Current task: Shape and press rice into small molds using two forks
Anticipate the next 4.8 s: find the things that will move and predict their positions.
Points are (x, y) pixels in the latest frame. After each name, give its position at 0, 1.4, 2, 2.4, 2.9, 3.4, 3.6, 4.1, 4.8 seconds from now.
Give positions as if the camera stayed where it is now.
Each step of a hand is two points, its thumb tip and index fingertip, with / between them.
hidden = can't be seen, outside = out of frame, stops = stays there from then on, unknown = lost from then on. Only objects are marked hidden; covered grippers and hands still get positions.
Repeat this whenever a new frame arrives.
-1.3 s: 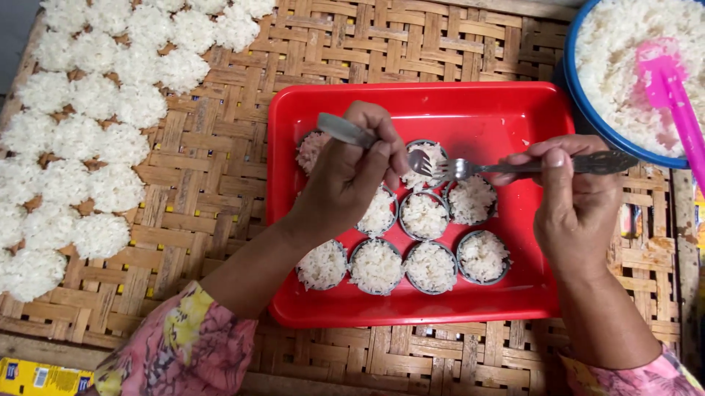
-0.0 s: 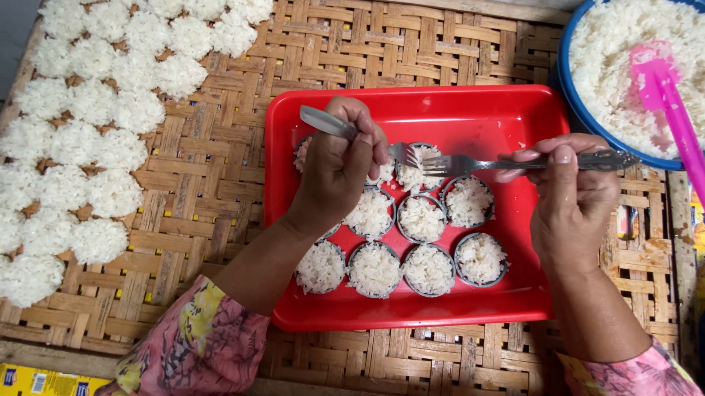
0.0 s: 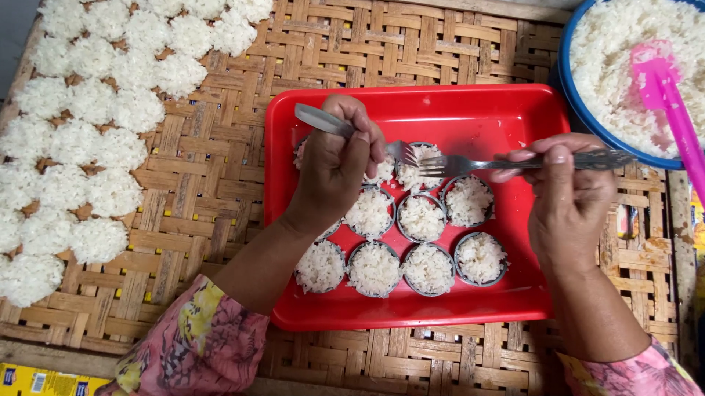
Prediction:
plain-handled metal fork: (355, 133) (364, 149) (362, 147) (380, 146) (363, 172) (378, 187) (377, 184) (376, 184) (378, 193)
ornate-handled metal fork: (525, 164) (520, 174) (512, 162) (539, 171) (538, 214) (527, 220) (521, 221) (547, 232) (542, 226)
left hand: (362, 138)/(363, 130) (373, 158)/(377, 150) (374, 155)/(377, 147) (392, 152)/(396, 147) (375, 180)/(381, 174) (384, 198)/(394, 190) (383, 195)/(393, 186) (385, 194)/(393, 188) (392, 201)/(396, 196)
right hand: (556, 151)/(543, 148) (548, 160)/(536, 159) (539, 152)/(529, 149) (563, 152)/(549, 154) (554, 192)/(545, 191) (545, 208)/(535, 207) (549, 211)/(537, 207) (564, 215)/(554, 214) (564, 213)/(555, 212)

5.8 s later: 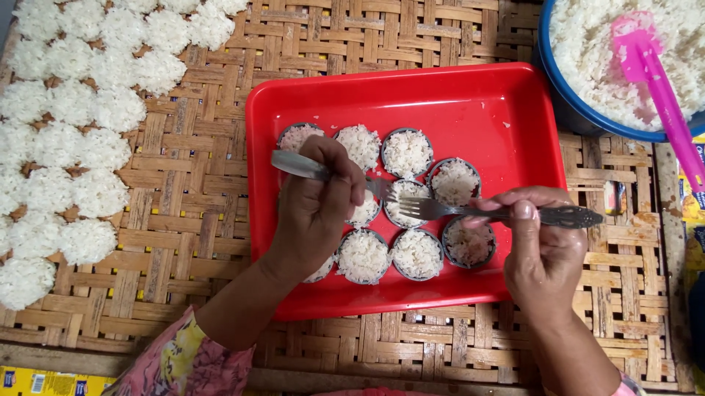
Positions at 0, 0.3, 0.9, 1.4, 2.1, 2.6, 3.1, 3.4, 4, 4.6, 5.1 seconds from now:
plain-handled metal fork: (332, 175) (344, 179) (347, 181) (301, 174) (288, 186) (304, 193) (292, 178) (280, 180) (258, 179) (279, 182) (274, 185)
ornate-handled metal fork: (500, 212) (539, 205) (516, 206) (486, 207) (453, 196) (472, 191) (443, 186) (430, 185) (432, 194) (403, 208) (450, 200)
left hand: (345, 182)/(346, 174) (356, 187)/(361, 183) (358, 191)/(363, 182) (316, 184)/(316, 167) (301, 194)/(300, 181) (317, 202)/(322, 190) (305, 185)/(308, 174) (294, 183)/(291, 173) (271, 174)/(270, 169) (288, 185)/(294, 178) (289, 193)/(290, 180)
right hand: (522, 202)/(514, 200) (549, 192)/(542, 187) (537, 193)/(527, 191) (502, 197)/(491, 191) (468, 186)/(456, 184) (492, 181)/(481, 176) (456, 178)/(445, 172) (443, 178)/(430, 175) (440, 185)/(429, 183) (408, 202)/(400, 200) (456, 186)/(448, 181)

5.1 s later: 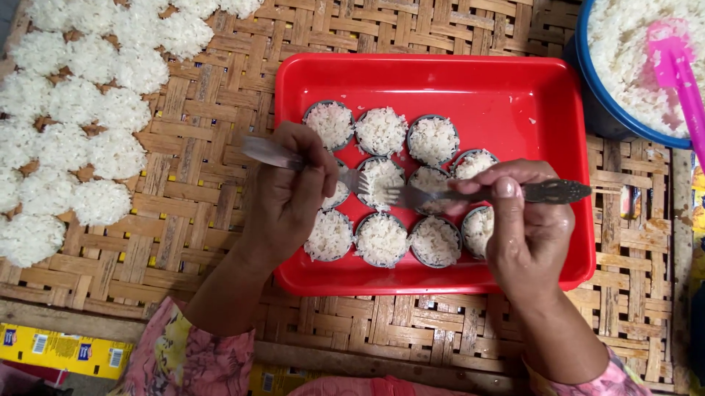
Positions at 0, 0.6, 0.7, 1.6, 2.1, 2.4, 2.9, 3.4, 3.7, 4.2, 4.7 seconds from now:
plain-handled metal fork: (304, 164) (311, 170) (319, 171) (441, 167) (473, 153) (476, 150) (455, 130) (457, 140) (451, 133) (462, 154) (473, 174)
ornate-handled metal fork: (485, 195) (472, 198) (473, 200) (618, 198) (640, 206) (642, 206) (610, 197) (615, 196) (609, 199) (526, 209) (471, 173)
left hand: (318, 173)/(322, 160) (327, 177)/(331, 167) (329, 177)/(334, 168) (463, 176)/(465, 176) (485, 163)/(492, 161) (487, 164)/(496, 159) (464, 139)/(470, 134) (471, 150)/(474, 147) (465, 144)/(470, 138) (511, 230)/(542, 203) (493, 183)/(500, 175)
right hand: (494, 181)/(484, 176) (486, 189)/(476, 184) (486, 191)/(476, 186) (661, 187)/(641, 186) (686, 194)/(666, 190) (686, 195)/(669, 193) (644, 188)/(632, 183) (646, 189)/(636, 183) (643, 192)/(631, 185) (556, 233)/(549, 213) (630, 66)/(648, 33)

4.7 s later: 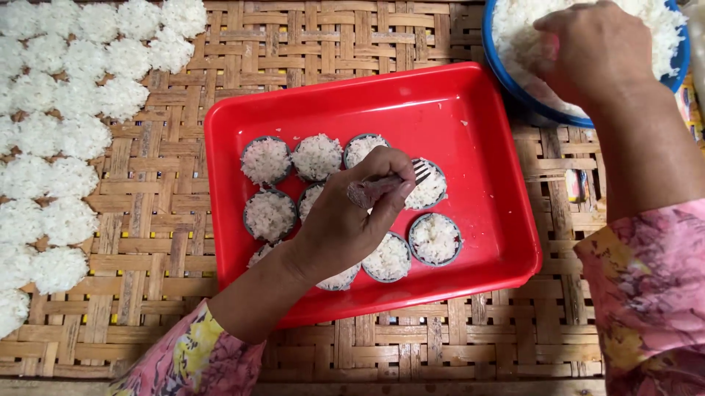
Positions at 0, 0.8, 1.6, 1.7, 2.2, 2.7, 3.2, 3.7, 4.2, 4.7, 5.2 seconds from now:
plain-handled metal fork: (388, 186) (372, 165) (349, 183) (348, 180) (357, 195) (348, 217) (339, 241) (382, 255) (400, 264) (391, 269) (387, 276)
ornate-handled metal fork: (386, 185) (369, 165) (337, 175) (331, 172) (333, 185) (428, 220) (574, 225) (561, 260) (547, 244) (526, 246) (539, 259)
small pinch of white rice: hidden (554, 49) (466, 161) (475, 173) hidden hidden hidden hidden hidden hidden hidden
left hand: (408, 191)/(410, 183) (393, 173)/(392, 179) (374, 173)/(380, 168) (374, 175)/(376, 167) (384, 193)/(384, 182) (437, 248)/(452, 230) (379, 233)/(405, 208) (395, 257)/(400, 260) (410, 272)/(419, 268) (398, 275)/(407, 275) (401, 286)/(409, 283)
right hand: (539, 55)/(547, 23) (538, 74)/(540, 60) (456, 177)/(456, 163) (471, 193)/(466, 179) (459, 256)/(459, 252) (422, 243)/(424, 211) (612, 198)/(605, 203) (584, 241)/(585, 234) (554, 232)/(573, 225) (541, 234)/(554, 228) (545, 250)/(566, 243)

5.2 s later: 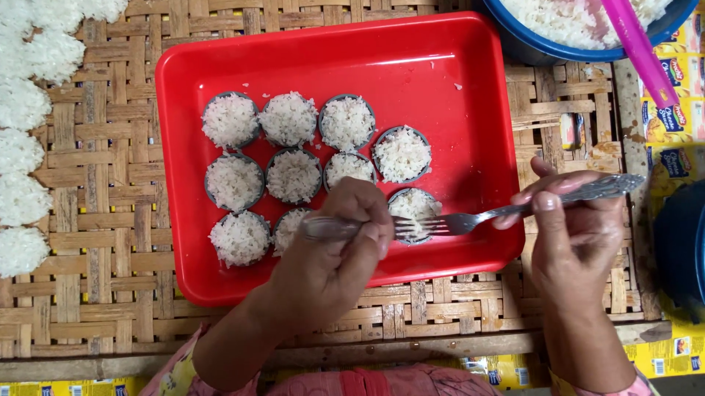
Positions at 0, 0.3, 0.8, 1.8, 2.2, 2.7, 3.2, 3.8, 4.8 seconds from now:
plain-handled metal fork: (361, 229) (373, 228) (396, 233) (368, 225) (361, 229) (371, 221) (358, 222) (348, 186) (384, 159)
ornate-handled metal fork: (529, 206) (562, 199) (557, 231) (548, 211) (563, 204) (535, 191) (528, 204) (566, 148) (549, 159)
left hand: (377, 240)/(385, 236) (383, 239)/(397, 230) (402, 242)/(419, 227) (376, 236)/(388, 224) (373, 238)/(382, 230) (384, 228)/(390, 233) (370, 231)/(376, 232) (371, 187)/(376, 185) (400, 163)/(408, 164)
right hand: (535, 196)/(559, 187) (572, 187)/(595, 183) (556, 218)/(583, 214) (555, 198)/(581, 188) (568, 191)/(591, 185) (545, 182)/(569, 175) (536, 196)/(558, 184) (587, 130)/(609, 126) (560, 137)/(586, 136)

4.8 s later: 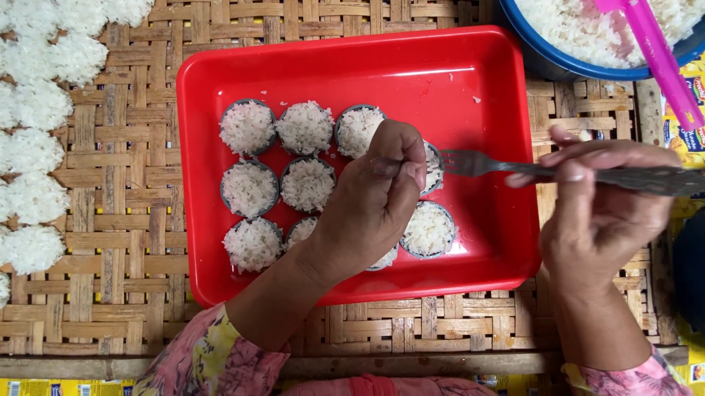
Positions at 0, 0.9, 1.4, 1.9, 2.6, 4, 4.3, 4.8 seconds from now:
plain-handled metal fork: (397, 168) (385, 170) (373, 166) (363, 165) (357, 162) (324, 185) (310, 195) (307, 200)
ornate-handled metal fork: (562, 172) (541, 169) (540, 166) (535, 150) (518, 178) (484, 163) (492, 168) (491, 166)
left hand: (412, 172)/(420, 174) (398, 171)/(406, 169) (384, 168)/(393, 169) (377, 165)/(383, 172) (372, 165)/(372, 161) (341, 184)/(338, 187) (327, 193)/(328, 188) (326, 200)/(329, 193)
right hand: (573, 151)/(599, 150) (549, 158)/(578, 149) (545, 158)/(573, 150) (534, 141)/(561, 131) (510, 169)/(538, 154) (486, 160)/(507, 145) (486, 161)/(510, 146) (491, 157)/(509, 144)

